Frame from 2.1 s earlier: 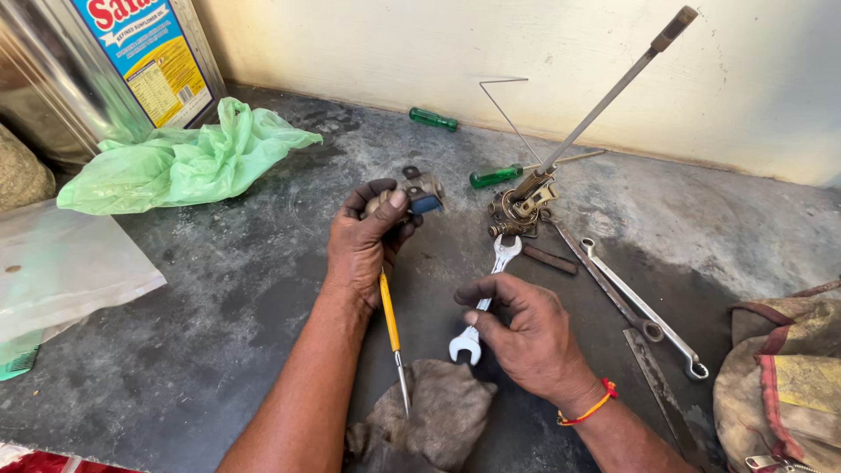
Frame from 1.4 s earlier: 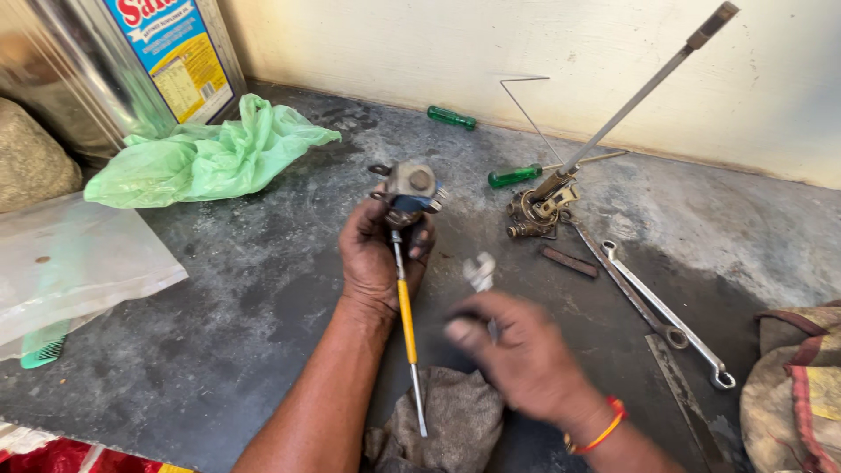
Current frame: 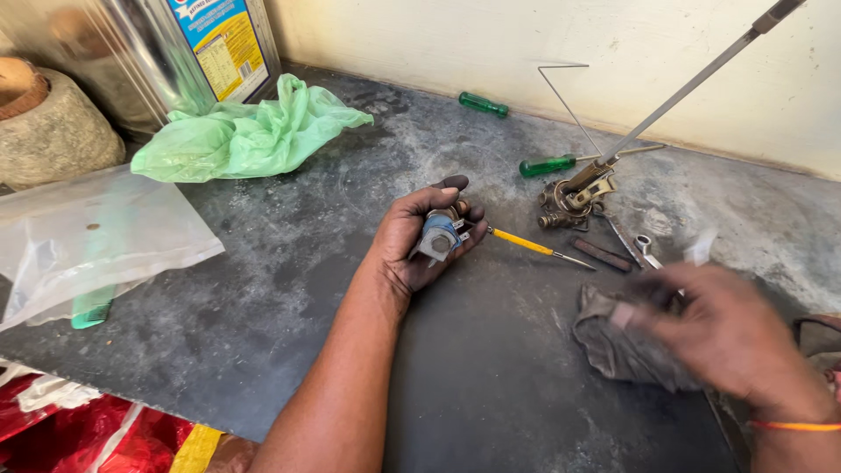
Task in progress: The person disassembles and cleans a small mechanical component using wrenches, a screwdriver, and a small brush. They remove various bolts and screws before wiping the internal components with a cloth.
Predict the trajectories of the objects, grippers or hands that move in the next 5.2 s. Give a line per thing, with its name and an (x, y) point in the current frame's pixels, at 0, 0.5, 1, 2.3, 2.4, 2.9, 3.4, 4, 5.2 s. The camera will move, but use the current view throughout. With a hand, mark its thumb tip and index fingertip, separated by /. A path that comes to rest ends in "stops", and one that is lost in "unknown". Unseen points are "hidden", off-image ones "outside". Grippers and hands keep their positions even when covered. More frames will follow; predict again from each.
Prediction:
metal valve with blue coil: (442, 231) (453, 253) (449, 253) (450, 273) (453, 271) (466, 259) (466, 270) (463, 287) (473, 296)
yellow-handled screwdriver: (523, 243) (530, 256) (521, 239) hidden hidden hidden (533, 228) (539, 259) (557, 257)
silver open-ended wrench: (690, 269) (538, 287) (644, 304) hidden hidden (474, 274) (484, 292) (473, 309) (495, 323)
dirty grey cloth: (631, 344) (638, 361) (650, 390) stops
left hand: (448, 195)/(459, 183) (470, 220)/(481, 194) (456, 217)/(466, 189) (472, 201)/(487, 195) (462, 198)/(478, 186) (475, 219)/(492, 200) (480, 229)/(494, 203) (491, 248)/(502, 248) (499, 249)/(506, 246)
right hand: (616, 313)/(636, 285) (544, 332)/(526, 300) (649, 332)/(657, 265) (477, 248)/(492, 253) (448, 247)/(472, 247) (486, 274)/(516, 255) (500, 303)/(521, 293) (489, 322)/(511, 310) (518, 340)/(519, 325)

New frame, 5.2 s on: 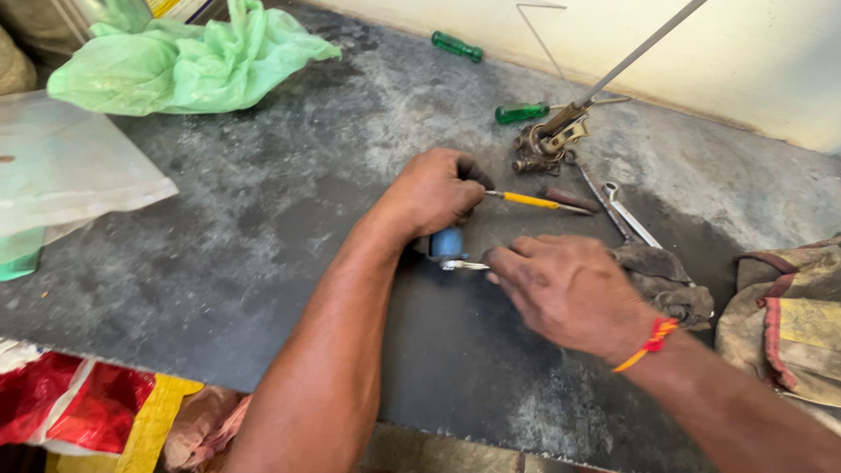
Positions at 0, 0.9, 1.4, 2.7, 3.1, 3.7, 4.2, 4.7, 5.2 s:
metal valve with blue coil: (445, 242) (453, 242) (453, 245) (456, 240) (463, 242) (456, 261) (464, 242) (472, 235) (489, 227)
yellow-handled screwdriver: (531, 201) (513, 200) (513, 195) (521, 195) (526, 201) (544, 222) (559, 178) (588, 218) (604, 247)
silver open-ended wrench: (473, 265) (470, 256) (458, 264) (487, 255) (499, 259) (481, 292) (516, 275) (527, 273) (532, 265)
small silver threaded fitting: hidden hidden hidden hidden hidden hidden hidden (505, 201) (528, 208)
left hand: (474, 193)/(480, 190) (471, 201)/(478, 194) (478, 196)/(481, 188) (475, 190)/(479, 197) (472, 197)/(480, 200) (508, 217)/(484, 224) (500, 168)/(488, 178) (478, 169)/(500, 172) (505, 236)/(518, 183)
right hand: (497, 280)/(498, 266) (520, 247)/(554, 258) (496, 264)/(522, 265) (509, 262)/(533, 243) (516, 269)/(542, 248) (506, 302)/(519, 282) (524, 287)/(541, 280) (525, 281)/(552, 278) (529, 271)/(554, 272)

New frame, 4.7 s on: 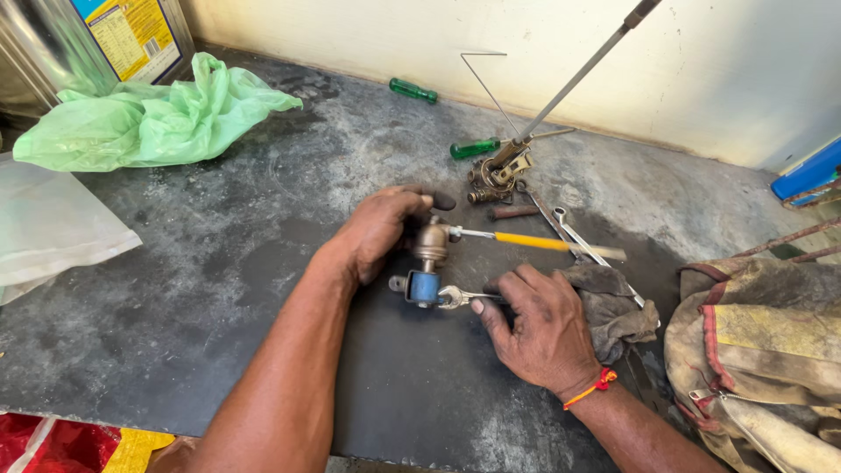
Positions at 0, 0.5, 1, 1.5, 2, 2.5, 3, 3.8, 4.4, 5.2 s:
metal valve with blue coil: (427, 264) (441, 256) (442, 221) (452, 223) (452, 224) (450, 225) (457, 230) (459, 233) (457, 230) (444, 229)
yellow-handled screwdriver: (531, 242) (548, 268) (523, 193) (517, 190) (520, 192) (517, 194) (526, 202) (525, 203) (524, 203) (514, 202)
silver ring wrench: (591, 254) (591, 254) (591, 254) (591, 254) (585, 246) (654, 205) (536, 226) (545, 197) (591, 202) (540, 210)
small silver threaded fitting: (455, 231) (476, 236) (465, 195) (471, 207) (472, 210) (470, 211) hidden hidden (478, 217) hidden
left hand: (426, 203)/(450, 204) (455, 264)/(467, 213) (460, 243)/(449, 176) (485, 254)/(463, 221) (475, 250)/(465, 231) (482, 251)/(466, 230) (478, 258)/(462, 246) (481, 261)/(470, 244) (477, 257)/(463, 243) (472, 258)/(466, 242)
right hand: (476, 305)/(501, 301) (478, 295)/(502, 294) (478, 295)/(504, 297) (483, 294)/(501, 288) (598, 233)/(611, 229) (630, 217)/(634, 207) (528, 219)/(528, 234) (511, 210)/(528, 213) (622, 175)/(607, 169) (580, 193)/(576, 185)

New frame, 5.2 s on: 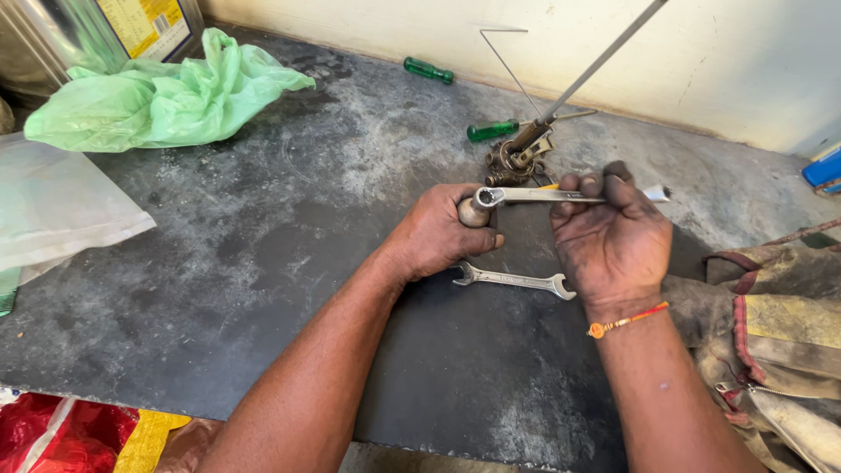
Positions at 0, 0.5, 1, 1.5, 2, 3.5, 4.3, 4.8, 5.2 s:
metal valve with blue coil: (472, 213) (474, 217) (480, 213) (486, 223) (492, 229) (465, 239) (443, 232) (466, 261) (492, 293)
yellow-handled screwdriver: (548, 187) (552, 203) (570, 188) (579, 199) (587, 219) (631, 201) (686, 208) (597, 211) (597, 211)
silver ring wrench: (572, 196) (564, 201) (578, 220) (567, 234) (562, 260) (555, 267) (552, 274) stops
small silver threaded fitting: hidden hidden hidden hidden hidden (493, 202) (466, 191) (498, 229) (536, 265)
left hand: (500, 244)/(494, 227) (503, 240)/(491, 226) (507, 227)/(490, 209) (518, 234)/(508, 205) (507, 242)/(496, 225) (482, 177)/(490, 189) (464, 171)/(465, 179) (492, 203)/(504, 204) (536, 244)/(540, 238)
right hand: (618, 178)/(613, 169) (616, 186)/(614, 184) (634, 224)/(647, 225) (574, 240)/(589, 247) (568, 267)/(582, 278) (593, 239)/(594, 218) (679, 218)/(676, 221) (579, 247)/(584, 251) (530, 274)/(549, 270)

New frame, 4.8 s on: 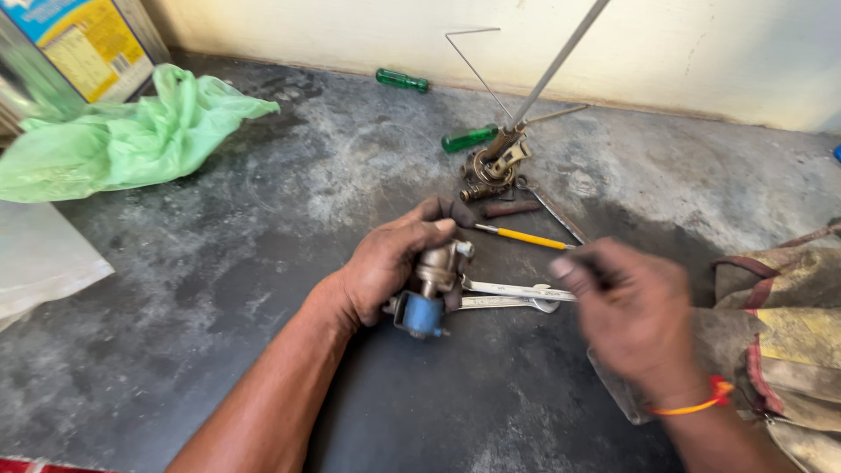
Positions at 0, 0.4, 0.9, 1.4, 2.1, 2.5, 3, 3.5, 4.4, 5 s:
metal valve with blue coil: (431, 286) (459, 321) (406, 243) (440, 279) (440, 292) (443, 313) (450, 306) (451, 307) (422, 264) (439, 273)
silver ring wrench: (532, 292) (532, 292) (534, 290) (552, 257) (502, 251) (580, 257) (521, 270) (524, 286) (554, 263) (527, 284)
small silver threaded fitting: (464, 248) (505, 288) (421, 193) (468, 232) (474, 240) (497, 282) (476, 262) (489, 271) (529, 253) (492, 266)
left hand: (451, 221)/(472, 219) (502, 266)/(514, 254) (405, 192)/(419, 183) (450, 223)/(471, 223) (452, 234)/(476, 234) (484, 264)/(501, 278) (475, 225)/(506, 223) (468, 209)/(513, 224) (420, 179)/(454, 190) (448, 196)/(464, 193)
right hand: (559, 262)/(568, 264) (494, 301)/(519, 294) (510, 295)/(524, 278) (537, 260)/(540, 238) (510, 256)/(502, 281) (544, 298)/(577, 273) (493, 274)/(511, 274) (496, 291)/(498, 261) (519, 254)/(523, 242) (496, 276)/(501, 252)

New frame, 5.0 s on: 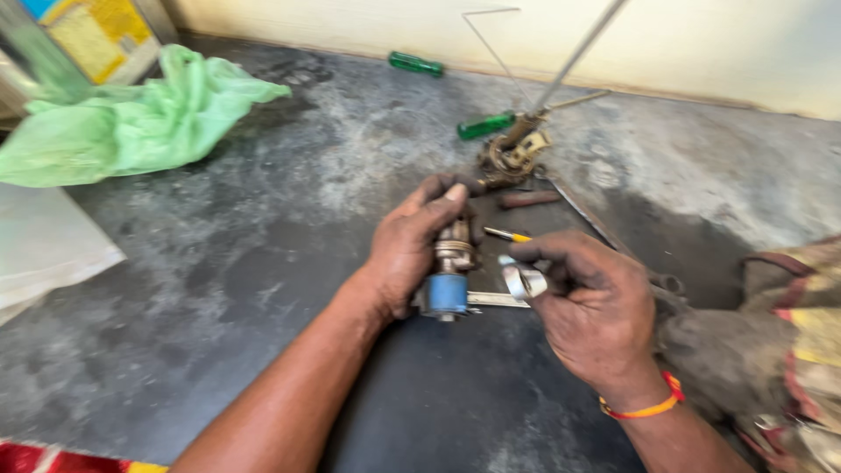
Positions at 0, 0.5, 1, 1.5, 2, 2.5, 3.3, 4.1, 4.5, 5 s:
metal valve with blue coil: (451, 268) (456, 278) (459, 284) (457, 284) (458, 284) (455, 284) (455, 285) (460, 293) (462, 295) (460, 288)
silver ring wrench: (543, 281) (533, 304) (526, 312) (528, 310) (524, 313) (527, 312) (522, 312) (529, 313) (527, 310) (532, 330)
small silver threaded fitting: (506, 261) (492, 274) (487, 281) (487, 281) (489, 281) (487, 281) (484, 282) hidden hidden (487, 285)
left hand: (460, 188)/(476, 185) (473, 198)/(487, 196) (481, 209)/(492, 200) (481, 209)/(492, 197) (479, 210)/(489, 199) (480, 210)/(489, 195) (482, 214)/(488, 198) (487, 218)/(495, 206) (493, 224)/(496, 211) (484, 211)/(491, 204)
right hand: (510, 272)/(515, 247) (495, 288)/(505, 263) (491, 295)/(500, 276) (492, 294)/(502, 274) (490, 295)/(499, 272) (492, 297)/(500, 274) (488, 294)/(497, 273) (486, 285)/(508, 285) (484, 280)/(527, 302) (487, 300)/(503, 285)

